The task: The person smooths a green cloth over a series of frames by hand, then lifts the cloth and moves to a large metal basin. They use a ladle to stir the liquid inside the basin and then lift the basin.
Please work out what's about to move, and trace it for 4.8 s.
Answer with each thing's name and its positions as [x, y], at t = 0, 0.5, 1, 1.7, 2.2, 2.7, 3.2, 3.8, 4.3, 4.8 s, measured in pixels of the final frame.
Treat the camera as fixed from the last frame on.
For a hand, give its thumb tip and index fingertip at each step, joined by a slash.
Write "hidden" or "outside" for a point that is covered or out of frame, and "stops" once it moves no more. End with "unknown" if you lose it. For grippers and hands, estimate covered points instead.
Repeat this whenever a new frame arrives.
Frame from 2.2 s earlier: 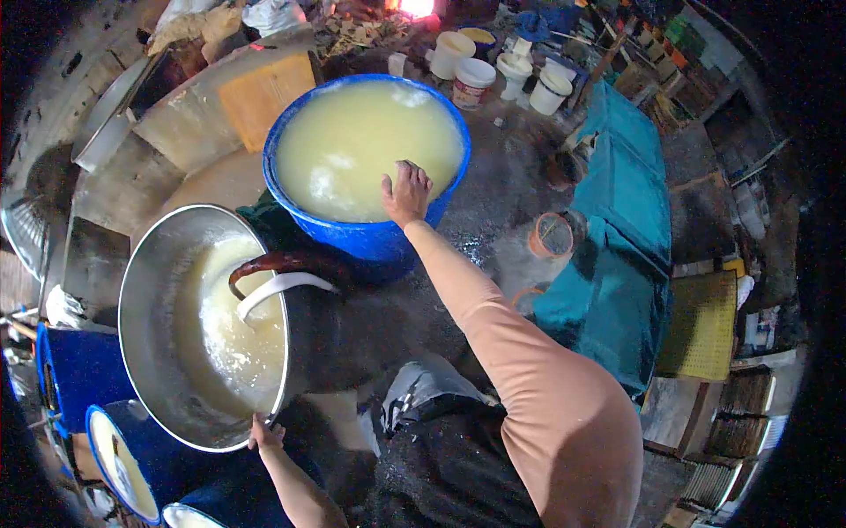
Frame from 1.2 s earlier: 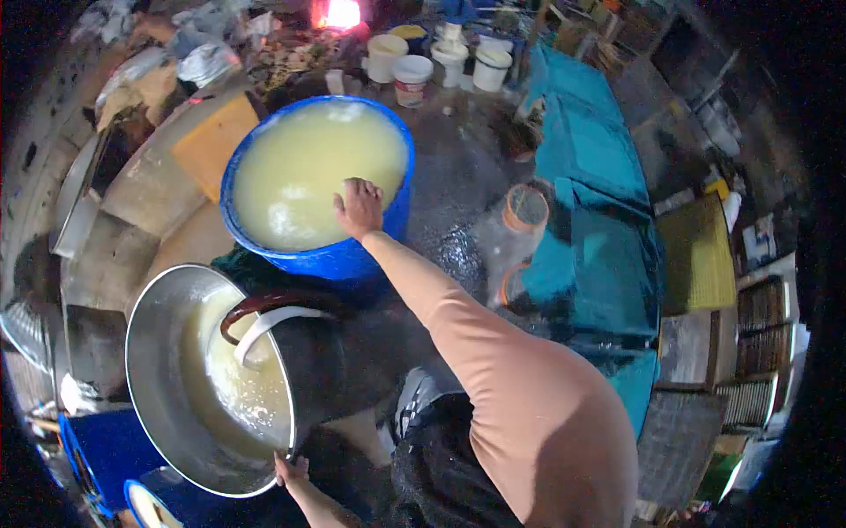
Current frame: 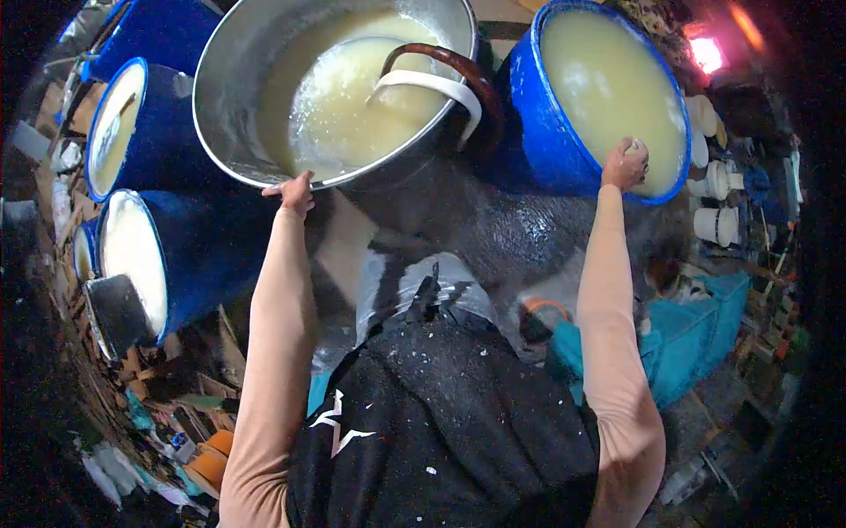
left hand: [311, 167]/[304, 174] [312, 171]/[298, 178] [285, 274]/[268, 263] [284, 454]/[284, 466] [288, 459]/[294, 471] [358, 491]/[366, 497] [397, 476]/[398, 478] [391, 489]/[395, 492] [357, 421]/[355, 413] [357, 417]/[356, 412]
right hand: [628, 135]/[636, 136] [627, 133]/[632, 139] [542, 106]/[553, 102] [241, 411]/[235, 406] [259, 452]/[257, 446] [302, 461]/[304, 465] [370, 474]/[374, 485] [375, 468]/[378, 479] [351, 452]/[354, 473] [352, 436]/[357, 460]

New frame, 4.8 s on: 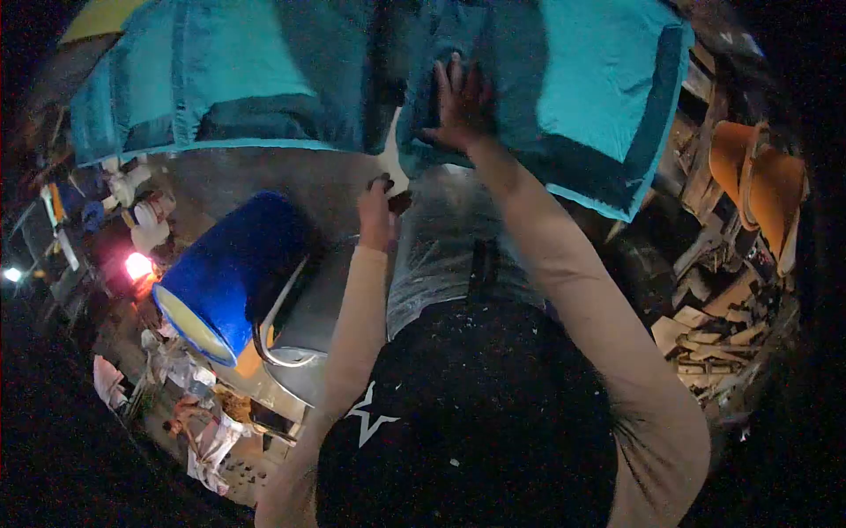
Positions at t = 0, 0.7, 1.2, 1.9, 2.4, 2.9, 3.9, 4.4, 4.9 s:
left hand: [383, 176]/[390, 172] [321, 126]/[342, 123] [331, 129]/[355, 128] [285, 129]/[303, 132] [331, 63]/[338, 35] outside [198, 162]/[197, 161] [198, 147]/[205, 145] [142, 166]/[141, 163]
right hand: [425, 122]/[445, 60] [373, 172]/[383, 154] [380, 170]/[384, 167] [291, 184]/[308, 177] [335, 127]/[370, 116] [384, 119]/[403, 117] [182, 120]/[168, 79] [200, 131]/[187, 86] [174, 122]/[171, 92]

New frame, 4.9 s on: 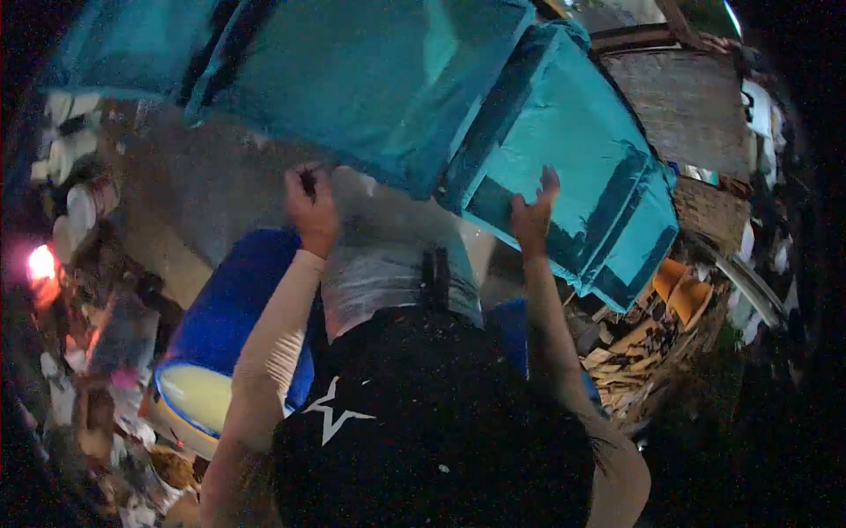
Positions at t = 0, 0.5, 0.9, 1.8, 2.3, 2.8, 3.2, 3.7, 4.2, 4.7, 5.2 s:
teal cloth: [132, 46] [132, 46] [132, 46] [132, 46] [132, 46] [203, 32] [202, 39] [170, 16] [175, 4] stops
left hand: [336, 173]/[325, 162] [467, 86]/[481, 63] [487, 27]/[495, 6] [197, 119]/[211, 119] [110, 100]/[119, 96] [113, 117]/[124, 106] [112, 149]/[111, 146] [83, 117]/[96, 111] [73, 92]/[77, 92] unknown
right hand: [508, 188]/[545, 165] [469, 101]/[487, 98] [455, 101]/[483, 103] [225, 79]/[253, 22] [177, 41]/[202, 3] [127, 75]/[134, 39] [113, 61]/[129, 23] [90, 71]/[103, 26] [92, 76]/[109, 27] unknown

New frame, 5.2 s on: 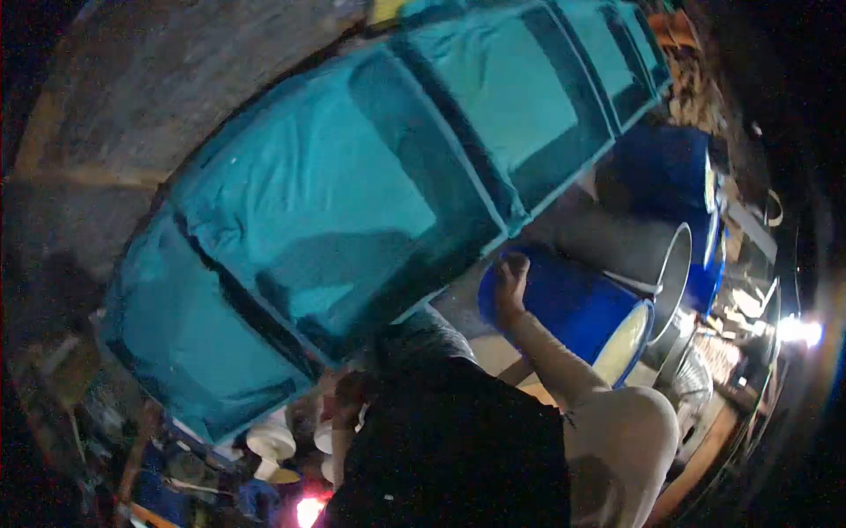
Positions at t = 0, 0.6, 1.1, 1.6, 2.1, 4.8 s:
teal cloth: [344, 211] [357, 229] [381, 297] [362, 208] [411, 225] [284, 459]
left hand: [361, 376]/[368, 373] [374, 353]/[374, 342] [465, 415]/[465, 378] [486, 467]/[460, 459] [402, 463]/[391, 480] unknown
right hand: [505, 253]/[505, 246] [497, 308]/[485, 286] [504, 407]/[480, 380] [497, 177]/[492, 152] [609, 98]/[595, 63] unknown

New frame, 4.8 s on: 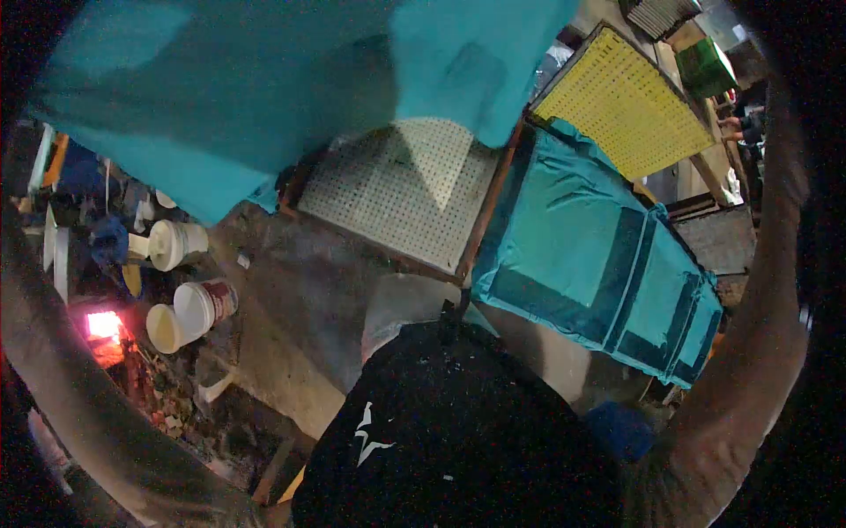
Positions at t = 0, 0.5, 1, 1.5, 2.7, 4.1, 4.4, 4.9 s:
teal cloth: [278, 73] [706, 61] [479, 238] [444, 224] [405, 161] [406, 160] [398, 159] [397, 167]

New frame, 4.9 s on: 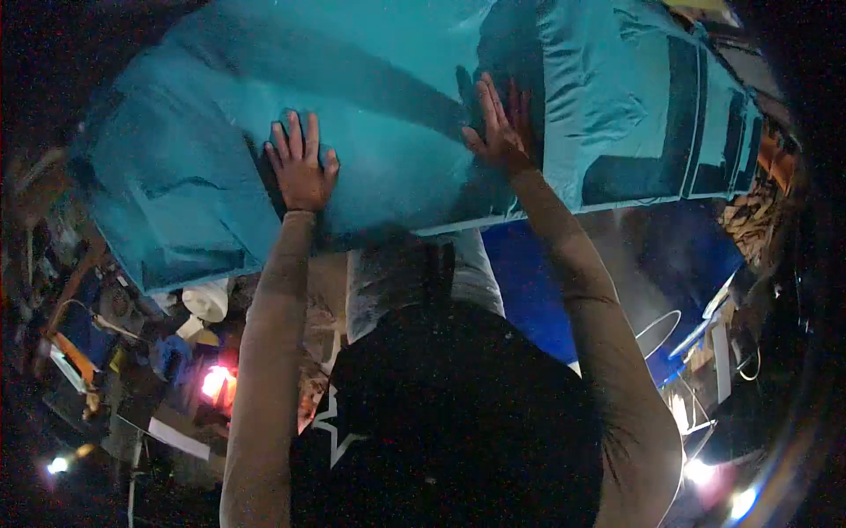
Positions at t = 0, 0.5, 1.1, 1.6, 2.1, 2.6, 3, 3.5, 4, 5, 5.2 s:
teal cloth: [397, 119] [405, 115] [396, 75] [327, 93] [305, 90] [306, 88] [313, 87] [350, 76] [341, 75] [323, 135] [371, 128]
left hand: [332, 146]/[314, 113] [386, 167]/[376, 133] [357, 4]/outside [294, 28]/[268, 0] [157, 154]/[145, 143] [158, 146]/[148, 139] [138, 150]/[136, 143] [223, 50]/[239, 43] [196, 24]/[219, 19] [224, 192]/[219, 170] [287, 251]/[291, 234]
right hand: [468, 127]/[484, 83] [405, 184]/[390, 142] [393, 22]/outside [374, 17]/outside [239, 56]/[228, 30] [245, 57]/[232, 30] [244, 59]/[232, 29] [244, 62]/[231, 30] [238, 65]/[228, 32] [242, 73]/[243, 27] [291, 197]/[269, 136]

